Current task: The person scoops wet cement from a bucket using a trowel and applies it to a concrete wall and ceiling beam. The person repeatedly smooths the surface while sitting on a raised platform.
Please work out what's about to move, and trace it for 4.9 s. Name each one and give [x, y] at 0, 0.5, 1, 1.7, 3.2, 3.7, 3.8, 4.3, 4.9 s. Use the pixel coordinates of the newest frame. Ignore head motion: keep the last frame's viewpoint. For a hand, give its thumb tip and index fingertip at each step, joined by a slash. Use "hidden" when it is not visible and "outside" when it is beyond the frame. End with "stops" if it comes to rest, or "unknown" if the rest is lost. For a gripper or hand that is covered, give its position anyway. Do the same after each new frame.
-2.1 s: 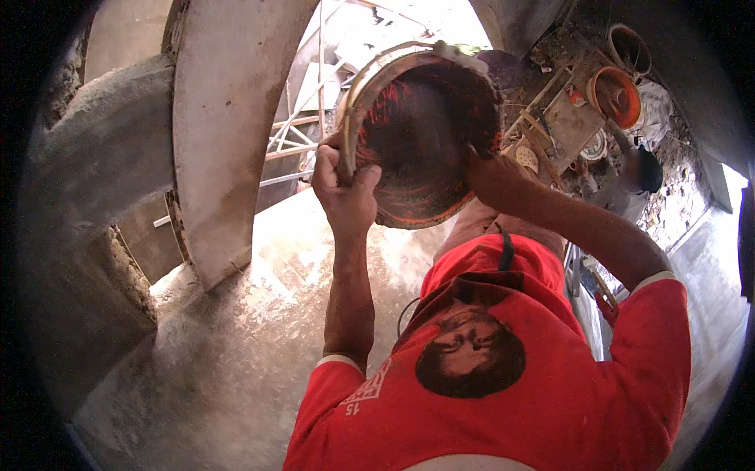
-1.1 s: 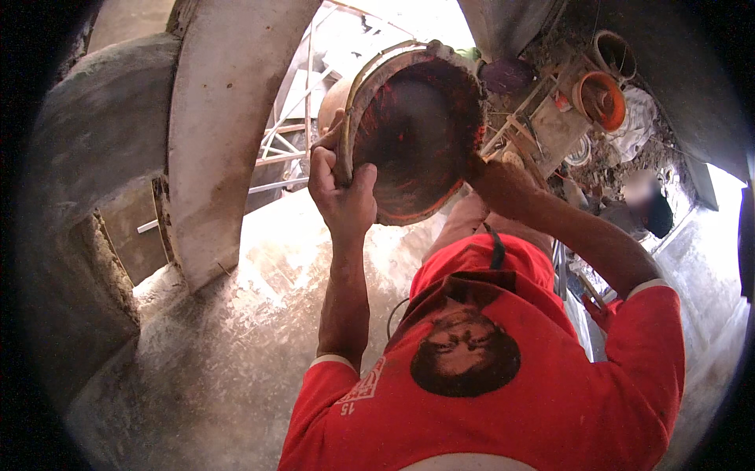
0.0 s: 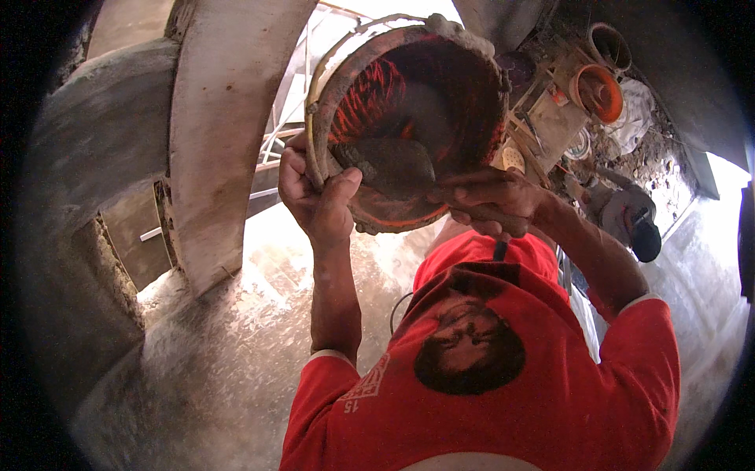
cement-crusted orange bucket: [406, 124] [376, 112] [400, 119] [391, 155] [364, 241] [376, 230] stops
pointed trowel with wooden handle: [427, 186] [491, 121] [509, 175] [459, 123] outside [184, 11] outside hidden hidden
left hand: [350, 173]/[321, 166] [330, 170]/[311, 179] [362, 170]/[346, 181] [333, 187]/[314, 172] [326, 270]/[315, 266] [334, 257]/[324, 252] [336, 253]/[326, 248] stops
right hand: [464, 191]/[445, 204] [522, 155]/[505, 129] [528, 191]/[528, 195] [524, 177]/[474, 151] outside [155, 88]/[153, 59] [169, 34]/[154, 35] unknown

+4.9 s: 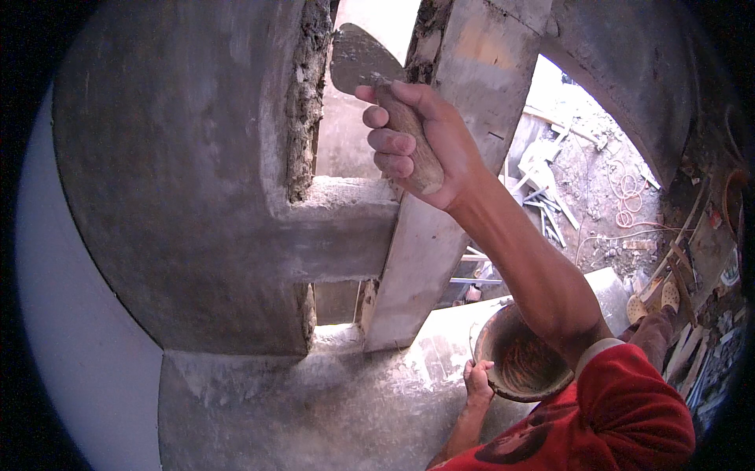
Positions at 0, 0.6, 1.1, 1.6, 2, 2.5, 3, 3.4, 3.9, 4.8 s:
cement-crusted orange bucket: [528, 351] [528, 348] [515, 361] [515, 366] [518, 364] [518, 362] [522, 360] [524, 357] [523, 363] [527, 362]
pointed trowel with wooden handle: [382, 94] [402, 71] [374, 91] [353, 75] [351, 69] [373, 60] [356, 47] [377, 90] [354, 112] [348, 164]
left hand: [490, 362]/[483, 358] [490, 360]/[483, 355] [483, 369]/[476, 364] [482, 377]/[474, 371] [485, 376]/[478, 369] [486, 375]/[479, 369] [486, 374]/[480, 369] [488, 370]/[482, 365] [489, 377]/[483, 372] [493, 377]/[486, 375]
right hand: [398, 87]/[362, 94] [382, 110]/[392, 73] [385, 84]/[367, 113] [368, 66]/[352, 97] [363, 60]/[346, 89] [393, 55]/[370, 80] [373, 45]/[353, 69] [396, 87]/[378, 111] [368, 105]/[348, 132] [361, 159]/[344, 194]

